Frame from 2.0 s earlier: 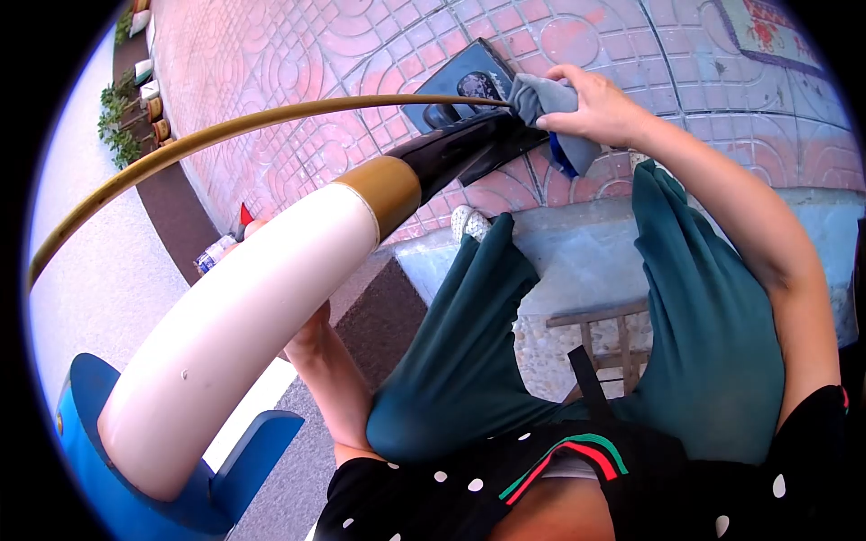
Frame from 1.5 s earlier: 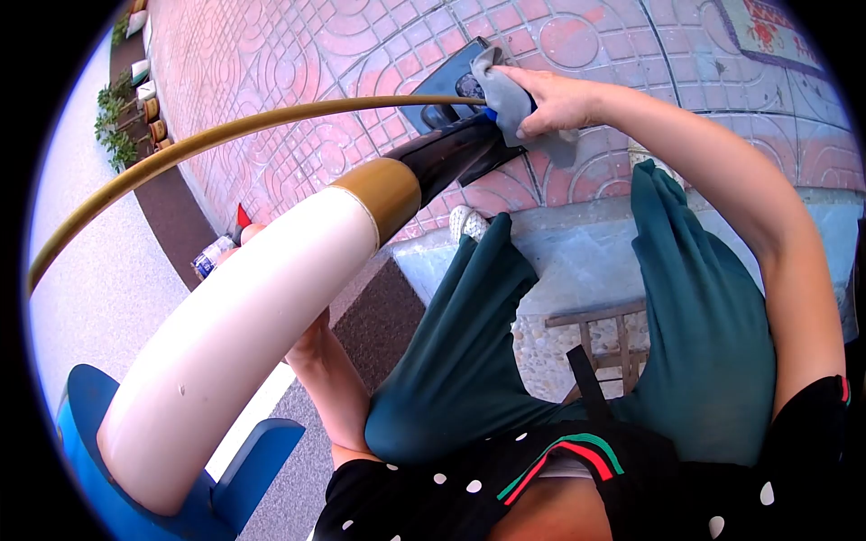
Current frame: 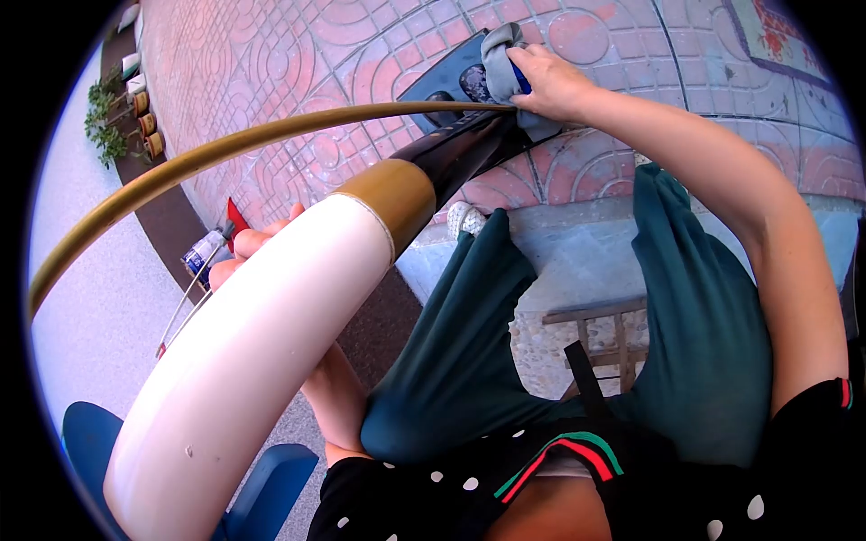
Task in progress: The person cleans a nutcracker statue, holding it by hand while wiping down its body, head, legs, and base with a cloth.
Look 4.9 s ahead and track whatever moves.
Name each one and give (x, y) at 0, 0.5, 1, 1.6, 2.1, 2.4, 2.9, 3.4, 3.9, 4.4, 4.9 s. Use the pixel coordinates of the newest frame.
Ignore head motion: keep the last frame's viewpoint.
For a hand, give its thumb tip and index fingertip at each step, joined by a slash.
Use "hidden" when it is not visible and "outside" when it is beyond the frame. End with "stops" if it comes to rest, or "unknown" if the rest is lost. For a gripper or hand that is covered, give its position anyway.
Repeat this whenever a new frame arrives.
gray and blue cloth: (511, 76) (508, 47) (546, 110) (511, 74) (518, 78) (520, 76) (537, 54) (484, 40) (504, 58) (540, 102) (502, 50)
left hand: (300, 335)/(242, 256) (297, 333)/(246, 259) (297, 332)/(252, 260) (289, 321)/(237, 259) (293, 321)/(237, 253) (284, 332)/(248, 262) (286, 334)/(236, 261) (289, 315)/(261, 277) (281, 345)/(243, 265) stops
right hand: (515, 94)/(507, 51) (498, 24)/outside (555, 116)/(544, 86) (516, 85)/(498, 41) (506, 67)/(498, 25) (517, 84)/(518, 43) (535, 59)/(524, 24) (496, 62)/(504, 27) (515, 76)/(522, 46) (552, 130)/(556, 97) (497, 64)/(501, 47)

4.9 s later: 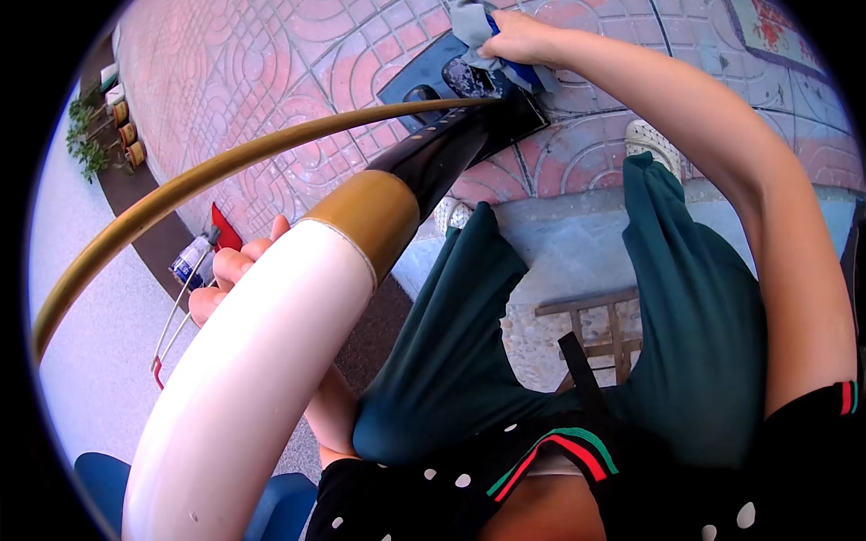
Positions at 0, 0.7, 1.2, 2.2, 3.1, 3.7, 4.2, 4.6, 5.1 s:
gray and blue cloth: (487, 41) (505, 68) (434, 49) (592, 215) (530, 225) (555, 191) (469, 57) (582, 176) (687, 306)
left hand: (277, 368)/(219, 293) (276, 383)/(230, 315) (282, 371)/(242, 313) (405, 303)/(387, 242) (596, 429)/(661, 390) (436, 301)/(425, 268) (359, 261)/(275, 199) (372, 293)/(330, 234) (369, 419)/(338, 401)
right hand: (482, 56)/(485, 38) (510, 89)/(514, 48) (464, 55)/(450, 37) (598, 218)/(586, 185) (554, 208)/(525, 194) (567, 185)/(542, 159) (512, 72)/(489, 62) (600, 161)/(588, 134) (691, 339)/(718, 226)

